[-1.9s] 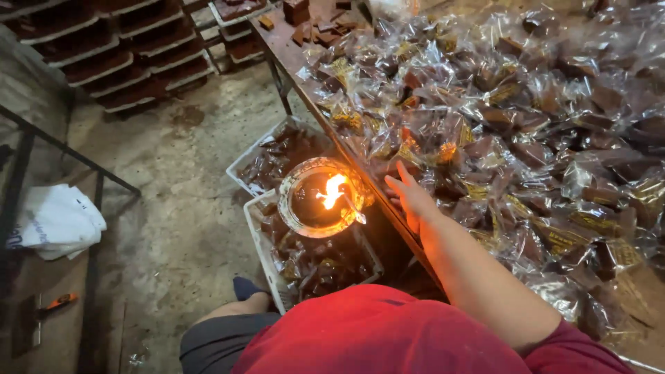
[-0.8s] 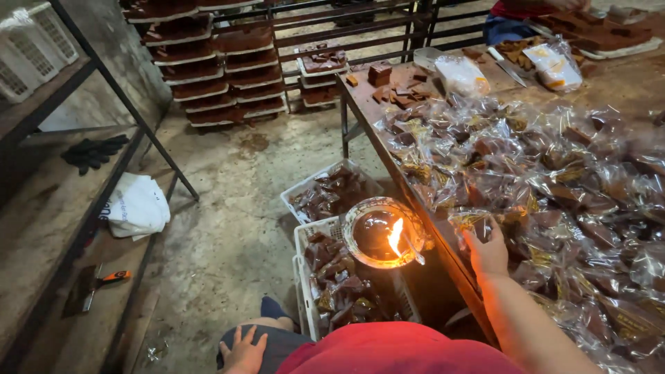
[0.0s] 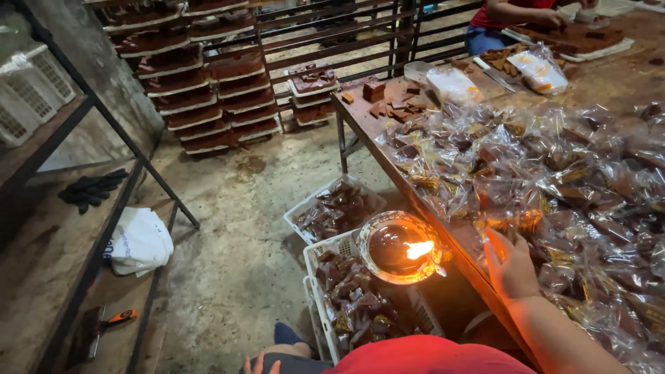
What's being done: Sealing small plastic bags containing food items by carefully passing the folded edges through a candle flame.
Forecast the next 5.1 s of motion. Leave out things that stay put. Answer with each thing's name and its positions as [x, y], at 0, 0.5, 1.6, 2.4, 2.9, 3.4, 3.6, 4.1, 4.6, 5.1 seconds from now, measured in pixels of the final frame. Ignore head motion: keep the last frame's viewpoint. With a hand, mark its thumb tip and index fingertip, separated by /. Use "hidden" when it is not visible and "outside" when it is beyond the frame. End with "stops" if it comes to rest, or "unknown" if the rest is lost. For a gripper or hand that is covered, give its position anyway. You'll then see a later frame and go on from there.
clear bag with brown food wedge: [498, 235] [491, 257] [491, 257] [491, 257] [491, 257] [491, 257] [491, 257] [456, 225] [392, 282] [395, 297]
left hand: [280, 342]/[264, 335] [283, 349]/[267, 347] [269, 341]/[271, 339] [267, 333]/[271, 335] [263, 330]/[269, 335] [270, 340]/[274, 342] [269, 342]/[272, 341] [366, 263]/[384, 271] [378, 282]/[378, 273] [391, 293]/[392, 281]
right hand: [484, 249]/[489, 235] [469, 294]/[488, 266] unknown

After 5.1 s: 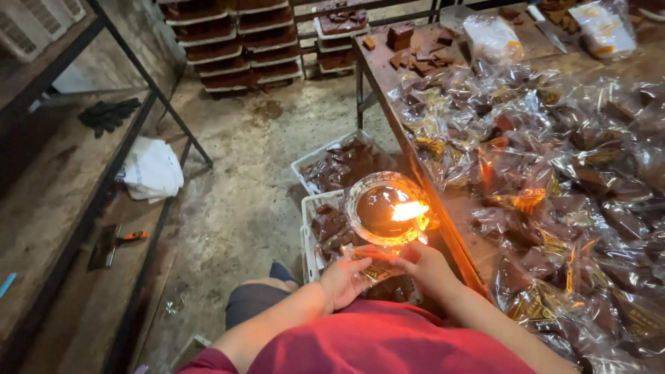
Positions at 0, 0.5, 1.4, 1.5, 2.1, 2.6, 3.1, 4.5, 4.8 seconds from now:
clear bag with brown food wedge: [376, 264] [375, 263] [379, 280] [385, 279] [391, 266] [395, 262] [387, 243] hidden hidden
left hand: [371, 260]/[375, 248] [366, 251]/[377, 248] [373, 261]/[373, 266] [374, 261]/[375, 265] [411, 292]/[393, 268] [390, 274]/[390, 278] [385, 240]/[393, 257] [365, 266]/[361, 262] [365, 265]/[362, 260]
right hand: [391, 261]/[403, 263] [391, 262]/[402, 262] [399, 258]/[405, 226] [406, 248]/[399, 240] [415, 229]/[410, 233] [443, 226]/[437, 227] [437, 230]/[431, 228] [460, 227]/[490, 219] [484, 219]/[495, 209]

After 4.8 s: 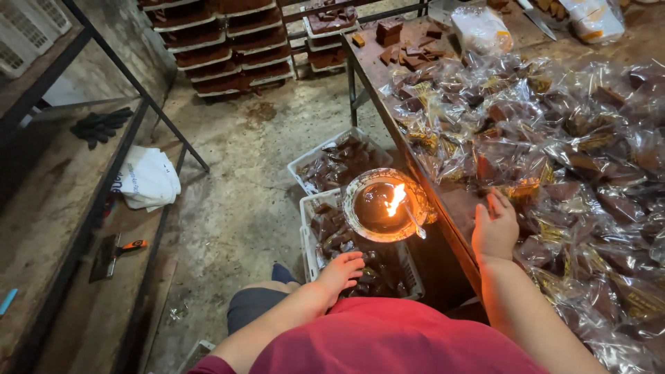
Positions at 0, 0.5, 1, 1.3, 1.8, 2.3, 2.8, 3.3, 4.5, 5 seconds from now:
clear bag with brown food wedge: [494, 201] [381, 264] [376, 266] [377, 259] [379, 272] [376, 264] [399, 254] [394, 242] [368, 263] hidden
left hand: [363, 259]/[360, 255] [369, 261]/[370, 256] [369, 260]/[370, 247] [372, 267]/[368, 244] [373, 256]/[368, 257] [369, 250]/[367, 251] [401, 276]/[397, 257] [400, 257]/[398, 269] [363, 247]/[350, 251] [362, 263]/[359, 260]
right hand: [479, 207]/[489, 196] [399, 242]/[397, 241] [389, 260]/[390, 261] [390, 252]/[390, 259] [395, 239]/[403, 241] [390, 256]/[399, 262] [426, 221]/[427, 230] [439, 214]/[436, 221] [460, 202]/[498, 197] [503, 207]/[506, 203]

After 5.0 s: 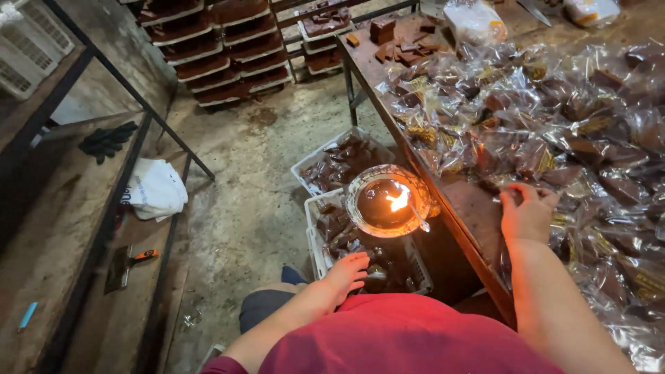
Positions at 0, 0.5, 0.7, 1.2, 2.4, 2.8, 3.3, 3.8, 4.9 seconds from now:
clear bag with brown food wedge: [522, 195] [531, 186] [527, 188] [384, 256] [391, 265] [389, 267] [388, 236] [400, 257] hidden
left hand: [368, 258]/[366, 255] [367, 259]/[368, 257] [367, 257]/[369, 255] [379, 256]/[370, 253] [379, 254]/[379, 256] [394, 254]/[387, 248] [394, 232]/[399, 243] [401, 266]/[402, 254] [355, 264]/[353, 259]
right hand: [506, 194]/[509, 190] [528, 184]/[537, 182] [525, 189]/[544, 186] [406, 236]/[406, 244] [400, 239]/[392, 230] [396, 245]/[399, 255] [430, 215]/[428, 225] [400, 230]/[400, 236] [428, 210]/[434, 201]

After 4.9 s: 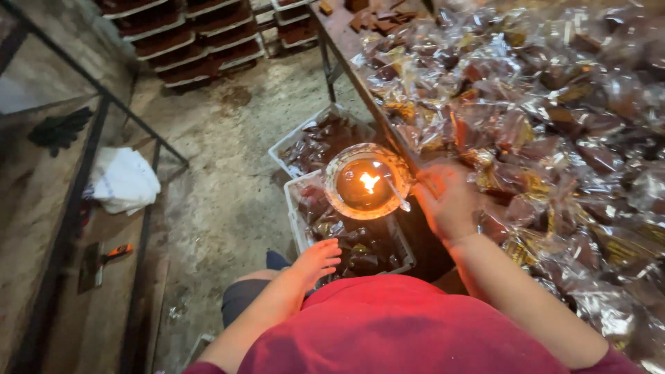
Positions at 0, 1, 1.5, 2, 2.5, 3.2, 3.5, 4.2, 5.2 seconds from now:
clear bag with brown food wedge: [497, 182] [453, 180] [356, 224] [349, 235] [351, 239] [354, 256] [359, 251] [372, 245] [380, 233]
left hand: [338, 245]/[336, 240] [347, 224]/[355, 216] [346, 237]/[356, 228] [342, 233]/[354, 229] [344, 237]/[344, 227] [354, 242]/[364, 248] [352, 238]/[349, 238] [384, 261]/[376, 244] [370, 245]/[368, 229]
right hand: [407, 186]/[413, 177] [452, 198]/[461, 176] [366, 243]/[357, 224] [367, 237]/[368, 236] [370, 232]/[378, 231] [364, 241]/[374, 188] [370, 240]/[376, 236] [366, 226]/[372, 213] [379, 208]/[386, 221]

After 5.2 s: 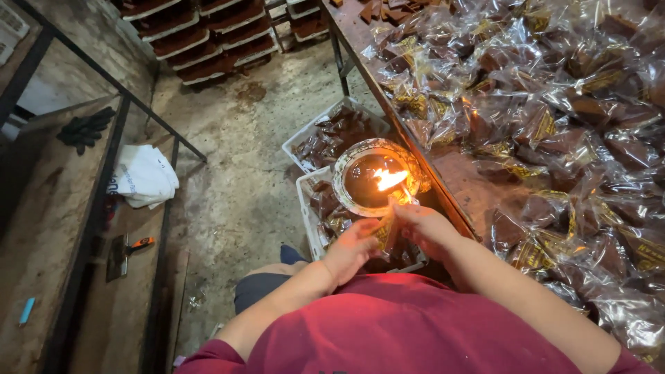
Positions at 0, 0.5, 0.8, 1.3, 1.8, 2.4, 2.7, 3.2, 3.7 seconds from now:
clear bag with brown food wedge: [388, 229] [365, 255] hidden hidden hidden hidden hidden hidden hidden
clear bag with brown food wedge: [506, 171] [506, 171] [506, 171] [482, 172] [367, 244] [368, 254] [366, 250] [364, 249] [354, 242]
left hand: [379, 240]/[378, 224] [364, 233]/[368, 229] [348, 236]/[336, 234] [354, 242]/[355, 239] [375, 244]/[362, 212] [369, 242]/[371, 225] [360, 236]/[364, 218] [359, 235]/[363, 228] [343, 226]/[364, 224]
right hand: [387, 203]/[394, 217] [384, 217]/[394, 228] [454, 168]/[460, 165] [484, 187]/[499, 163] [371, 241]/[371, 222] [374, 234]/[378, 234] [382, 222]/[384, 222] [372, 226]/[376, 231] [369, 232]/[371, 233]

